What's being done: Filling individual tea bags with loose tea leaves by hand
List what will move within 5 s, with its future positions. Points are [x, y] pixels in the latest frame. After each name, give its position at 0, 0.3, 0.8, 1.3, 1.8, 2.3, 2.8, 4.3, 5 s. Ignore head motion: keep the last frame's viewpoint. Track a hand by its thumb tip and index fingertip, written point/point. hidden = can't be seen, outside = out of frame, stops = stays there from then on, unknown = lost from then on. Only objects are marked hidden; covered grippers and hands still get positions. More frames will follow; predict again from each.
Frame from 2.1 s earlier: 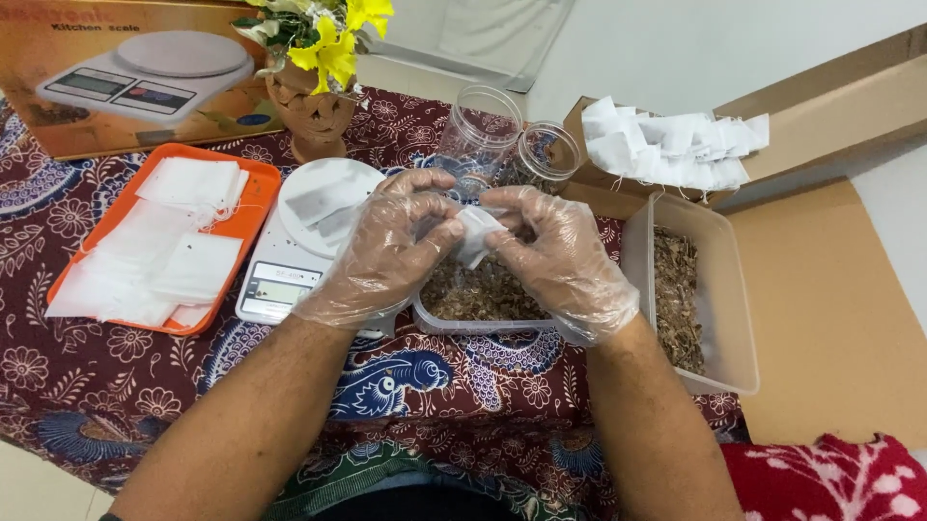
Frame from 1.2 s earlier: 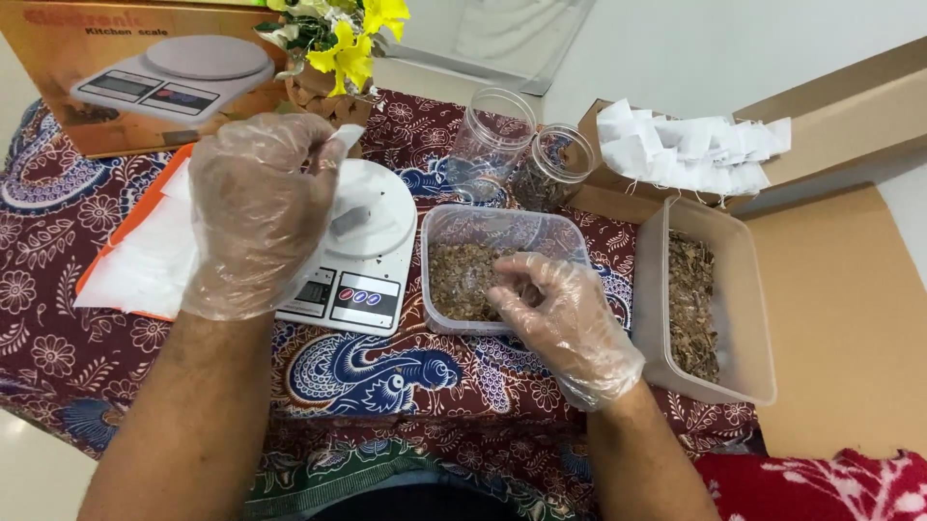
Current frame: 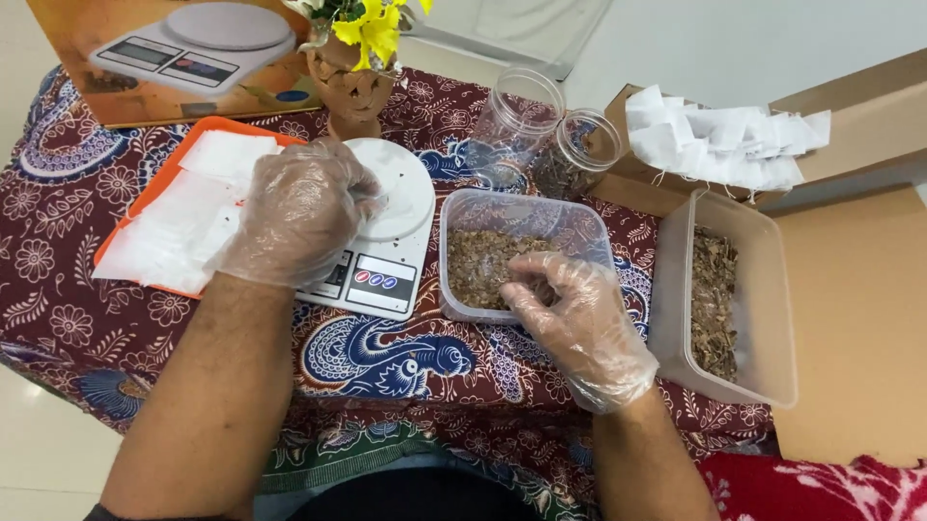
filled white tea bag: hidden hidden hidden hidden hidden hidden [393, 217] [503, 227] [508, 260]
filled white tea bag: hidden hidden hidden hidden hidden hidden [394, 212] [517, 217] [524, 258]
left hand: [368, 212]/[371, 197] [369, 206]/[373, 194] [367, 203]/[372, 190] [374, 179]/[375, 168] [390, 214]/[367, 158] [392, 225]/[360, 168] [380, 229]/[378, 206] [535, 259]/[537, 226] [563, 321]/[572, 231]
right hand: [513, 285]/[506, 272] [481, 303]/[496, 301] [482, 306]/[504, 327] [480, 307]/[504, 328] [482, 307]/[505, 330] [483, 304]/[507, 330] [478, 304]/[503, 331] [525, 242]/[531, 238] [517, 254]/[528, 216]

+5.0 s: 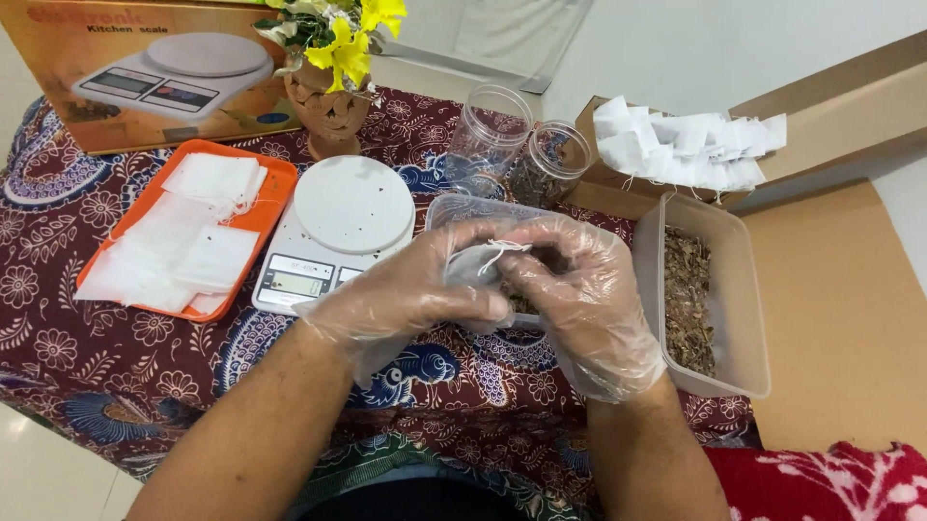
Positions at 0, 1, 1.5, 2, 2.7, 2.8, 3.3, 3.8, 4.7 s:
filled white tea bag: [475, 263] [489, 252] [484, 243] [499, 240] [487, 239] [494, 242] [510, 240] [599, 168] [682, 116]
filled white tea bag: [478, 258] [505, 220] [510, 213] [512, 224] [496, 229] [502, 230] [514, 233] [604, 163] [682, 112]
left hand: [525, 317]/[535, 235] [501, 255]/[495, 211] [498, 245]/[485, 196] [511, 248]/[493, 216] [519, 240]/[483, 200] [520, 246]/[478, 185] [499, 273]/[504, 184] [510, 244]/[482, 174] [442, 200]/[434, 201]
right hand: [482, 257]/[493, 222] [535, 223]/[527, 227] [525, 236]/[521, 235] [520, 232]/[515, 249] [498, 233]/[498, 243] [499, 235]/[498, 242] [525, 237]/[509, 238] [617, 170]/[613, 183] [693, 122]/[711, 121]

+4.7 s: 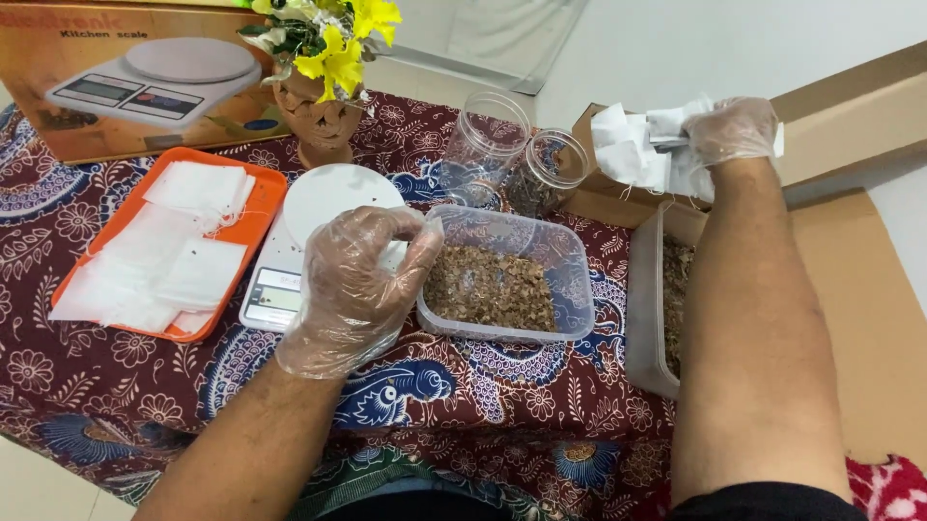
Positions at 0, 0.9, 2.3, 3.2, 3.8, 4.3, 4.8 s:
white drawstring tea bag: [204, 271] [204, 271] [207, 279] [284, 215] [510, 229] [489, 224] [494, 222]
left hand: [434, 224]/[425, 224] [430, 222]/[419, 227] [215, 278]/[222, 245] [258, 195]/[246, 202] [494, 207]/[504, 160] [503, 245]/[504, 248] [487, 251]/[490, 264]
right hand: [690, 134]/[707, 133] [681, 154]/[719, 141] [533, 345]/[555, 315] [522, 330]/[541, 314] [521, 263]/[524, 291] [489, 251]/[490, 248] [489, 266]/[488, 248]

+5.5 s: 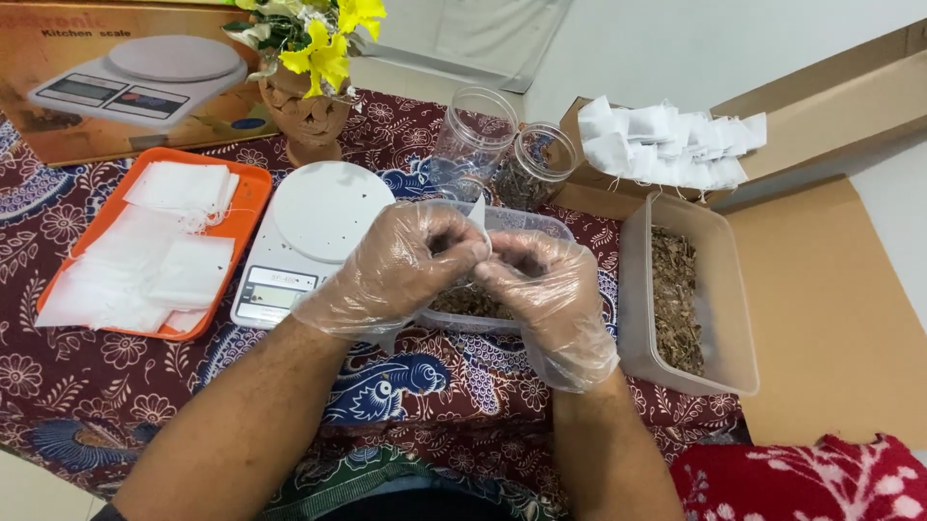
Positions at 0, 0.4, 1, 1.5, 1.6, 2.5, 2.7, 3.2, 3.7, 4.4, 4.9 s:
white drawstring tea bag: [479, 223] [479, 233] [477, 238] [480, 254] [482, 256] [489, 251] [488, 252] [495, 243] [502, 248] [499, 251] [473, 230]
left hand: [480, 241]/[480, 258] [480, 235]/[476, 260] [480, 237]/[471, 265] [465, 242]/[448, 258] [469, 245]/[454, 255] [493, 245]/[486, 247] [490, 237]/[484, 253] [494, 225]/[497, 227] [520, 244]/[511, 220] [498, 234]/[498, 236] [456, 210]/[460, 229]
right hand: [456, 266]/[469, 235] [487, 253]/[483, 243] [483, 248]/[480, 240] [503, 251]/[483, 252] [506, 249]/[483, 255] [497, 247]/[500, 253] [483, 267]/[484, 250] [492, 264]/[486, 248] [504, 258]/[494, 243] [500, 254]/[489, 252] [505, 226]/[492, 221]

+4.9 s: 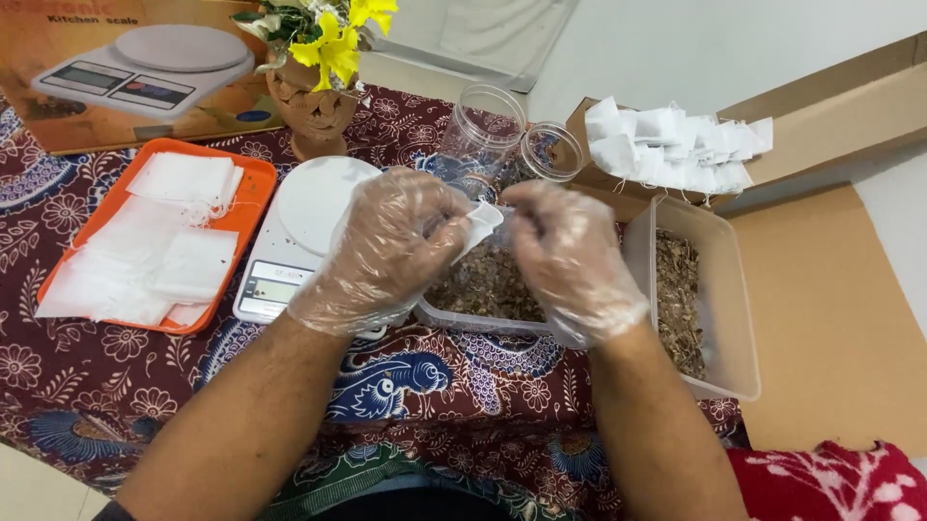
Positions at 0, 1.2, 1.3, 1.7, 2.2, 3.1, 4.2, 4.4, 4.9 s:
white drawstring tea bag: [479, 229] [480, 235] [479, 237] [482, 244] stops
left hand: [462, 208]/[466, 227] [469, 213]/[469, 219] [469, 215]/[471, 221] [469, 222]/[474, 228] stops
right hand: [511, 225]/[497, 220] [448, 277]/[449, 261] [463, 277]/[461, 270] [518, 238]/[517, 238] [494, 241]/[490, 232] [489, 289]/[492, 280] [488, 291]/[493, 279] [508, 252]/[509, 240] [492, 238]/[487, 233]

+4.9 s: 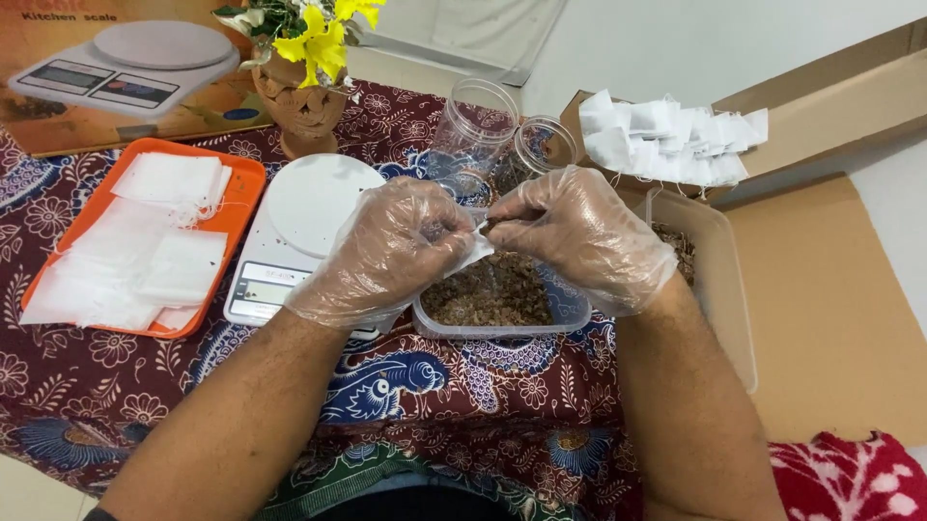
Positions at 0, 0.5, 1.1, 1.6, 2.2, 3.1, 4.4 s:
left hand: [464, 223]/[470, 237] [465, 232]/[473, 235] [458, 216]/[466, 228] [456, 224]/[468, 229] [453, 222]/[467, 229] [476, 213]/[475, 218] [475, 216]/[475, 213]
right hand: [486, 235]/[481, 230] [490, 238]/[487, 238] [469, 279]/[471, 250] [459, 286]/[462, 270] [487, 212]/[492, 209] [487, 215]/[479, 214] [477, 229]/[466, 225]

